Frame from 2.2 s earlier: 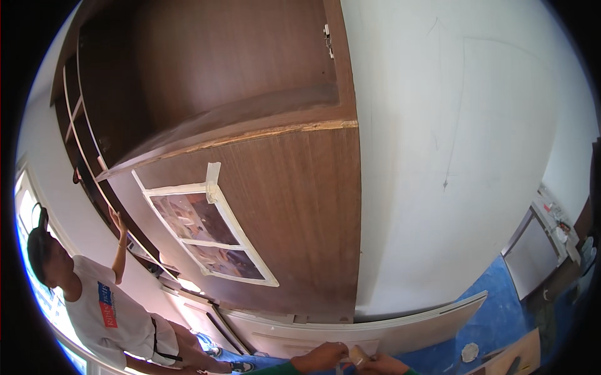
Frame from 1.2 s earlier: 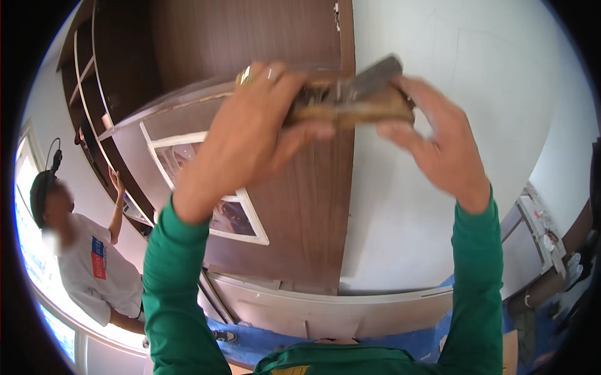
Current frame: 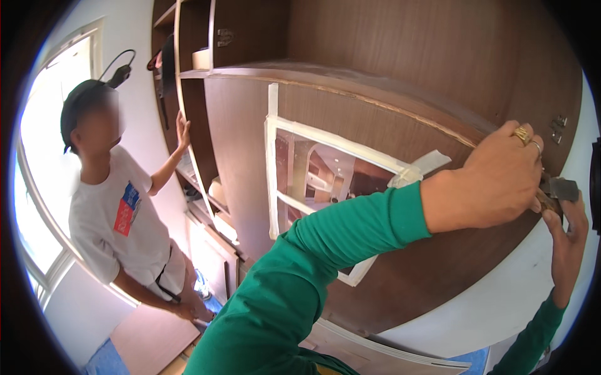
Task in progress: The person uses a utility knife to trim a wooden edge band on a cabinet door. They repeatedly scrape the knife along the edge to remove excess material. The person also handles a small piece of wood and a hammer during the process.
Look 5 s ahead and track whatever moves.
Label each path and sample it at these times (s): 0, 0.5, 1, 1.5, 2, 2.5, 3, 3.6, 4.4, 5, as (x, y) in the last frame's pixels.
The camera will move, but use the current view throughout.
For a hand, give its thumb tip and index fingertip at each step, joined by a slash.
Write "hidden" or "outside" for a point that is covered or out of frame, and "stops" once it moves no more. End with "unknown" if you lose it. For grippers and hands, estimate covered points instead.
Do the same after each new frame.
wooden hand plane: (547, 191) (467, 137) (304, 78) (213, 72) (208, 65) (514, 135) (551, 200) (563, 210) (370, 94) (216, 74)
left hand: (532, 207)/(522, 175) (433, 141)/(421, 111) (287, 97)/(289, 70) (212, 79)/(220, 64) (206, 77)/(214, 62) (488, 127)/(492, 91) (543, 205)/(545, 178) (547, 221)/(538, 185) (335, 107)/(321, 86) (209, 85)/(211, 65)
right hand: (552, 215)/(559, 196) (487, 165)/(499, 143) (309, 99)/(324, 82) (221, 82)/(231, 82) (218, 82)/(227, 74) (528, 164)/(528, 161) (559, 220)/(561, 211) (563, 226)/(569, 209) (402, 117)/(413, 94) (210, 87)/(218, 76)

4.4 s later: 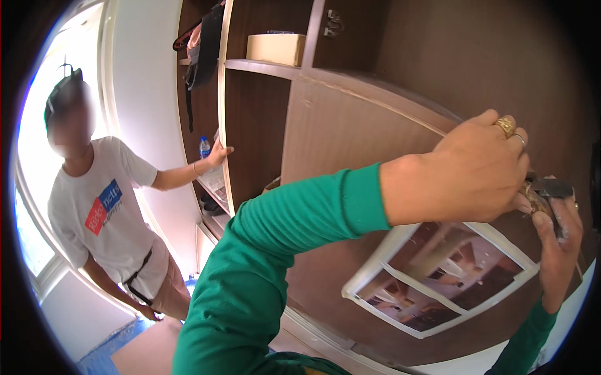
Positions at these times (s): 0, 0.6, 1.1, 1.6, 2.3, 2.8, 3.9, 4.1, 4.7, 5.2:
wooden hand plane: (533, 195) (314, 78) (236, 122) (316, 342) outside outside (327, 71) (312, 72) (277, 74) (331, 84)
left hand: (516, 207)/(500, 170) (292, 91)/(298, 59) (226, 118)/(235, 105) (321, 326)/(312, 331) outside outside/(409, 366) (310, 82)/(316, 57) (285, 75)/(292, 60) unknown
right hand: (541, 219)/(550, 195) (311, 98)/(328, 85) (241, 109)/(264, 110) (345, 323)/(351, 336) outside outside (357, 83)/(371, 58) (318, 77)/(332, 62) (290, 92)/(314, 84) (346, 104)/(362, 79)

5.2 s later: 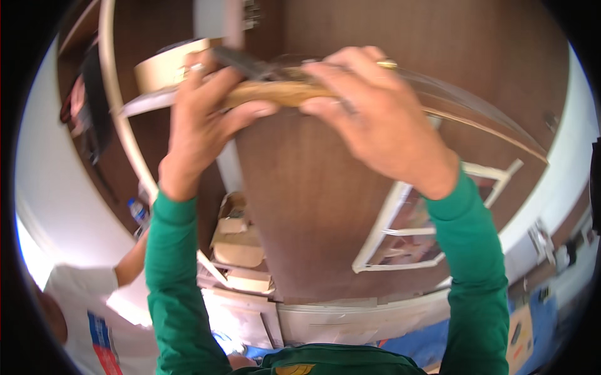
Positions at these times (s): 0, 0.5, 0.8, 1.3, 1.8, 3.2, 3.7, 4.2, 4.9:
wooden hand plane: (277, 88) (222, 88) (189, 101) (244, 94) (257, 93) (537, 234) (435, 314) (427, 301) (428, 307)
left hand: (274, 115)/(247, 79) (202, 113)/(199, 82) (158, 121)/(155, 92) (203, 116)/(200, 82) (203, 107)/(207, 78) (535, 236)/(532, 232) (439, 296)/(430, 295) (427, 306)/(408, 288) (430, 314)/(426, 291)
right hand: (312, 108)/(316, 72) (250, 101)/(259, 73) (209, 118)/(231, 93) (268, 112)/(282, 91) (302, 114)/(318, 100) (530, 244)/(531, 226) (440, 317)/(435, 312) (440, 298)/(438, 292) (443, 294)/(425, 319)

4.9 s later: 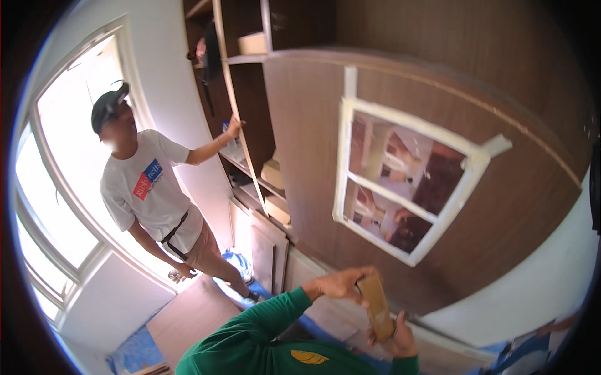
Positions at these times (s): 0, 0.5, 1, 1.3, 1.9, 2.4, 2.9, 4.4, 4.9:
wooden hand plane: (377, 306) (356, 224) (258, 67) (274, 64) (260, 63) (260, 64) (285, 61) (545, 157) (560, 164)
left hand: (366, 306)/(381, 282) (326, 230)/(350, 193) (249, 80)/(248, 62) (253, 68)/(255, 57) unknown
right hand: (404, 310)/(371, 321) (366, 250)/(393, 224) (271, 78)/(276, 54) (271, 72)/(274, 58) (271, 74)/(283, 62) (275, 75)/(285, 67) (294, 73)/(294, 59) (562, 189)/(565, 157) unknown

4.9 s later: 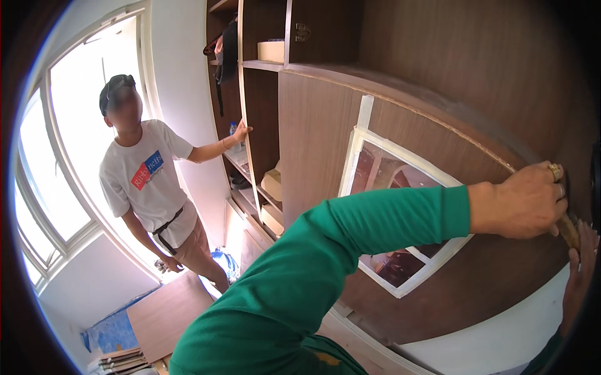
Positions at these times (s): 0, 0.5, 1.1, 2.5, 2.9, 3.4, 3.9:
wooden hand plane: (567, 227) (526, 337) (379, 315) (302, 328) (292, 347) (265, 359) (274, 358)
left hand: (553, 238)/(552, 210) (511, 325)/(507, 313) (354, 303)/(365, 308) (276, 236)/(282, 237) (282, 89)/(290, 73) (290, 78)/(295, 69) (283, 76)/(293, 69)

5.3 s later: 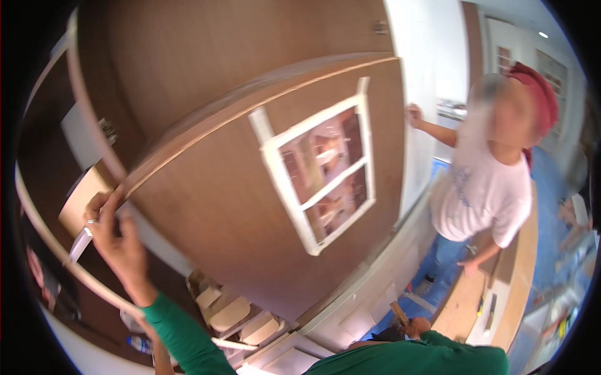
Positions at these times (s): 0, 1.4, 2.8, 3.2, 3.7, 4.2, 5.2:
wooden hand plane: (401, 316) (317, 221) (119, 205) (112, 206) (148, 176) (99, 191) (290, 85)
left hand: (130, 217)/(126, 196) (300, 265)/(255, 248) (129, 214)/(93, 173) (121, 211)/(99, 193) (144, 180)/(127, 166) (95, 200)/(90, 188) (295, 93)/(266, 90)
right hand: (399, 330)/(410, 327) (330, 256)/(325, 244) (140, 210)/(132, 180) (136, 207)/(138, 191) (163, 186)/(149, 168) (144, 203)/(148, 181) (310, 95)/(299, 81)

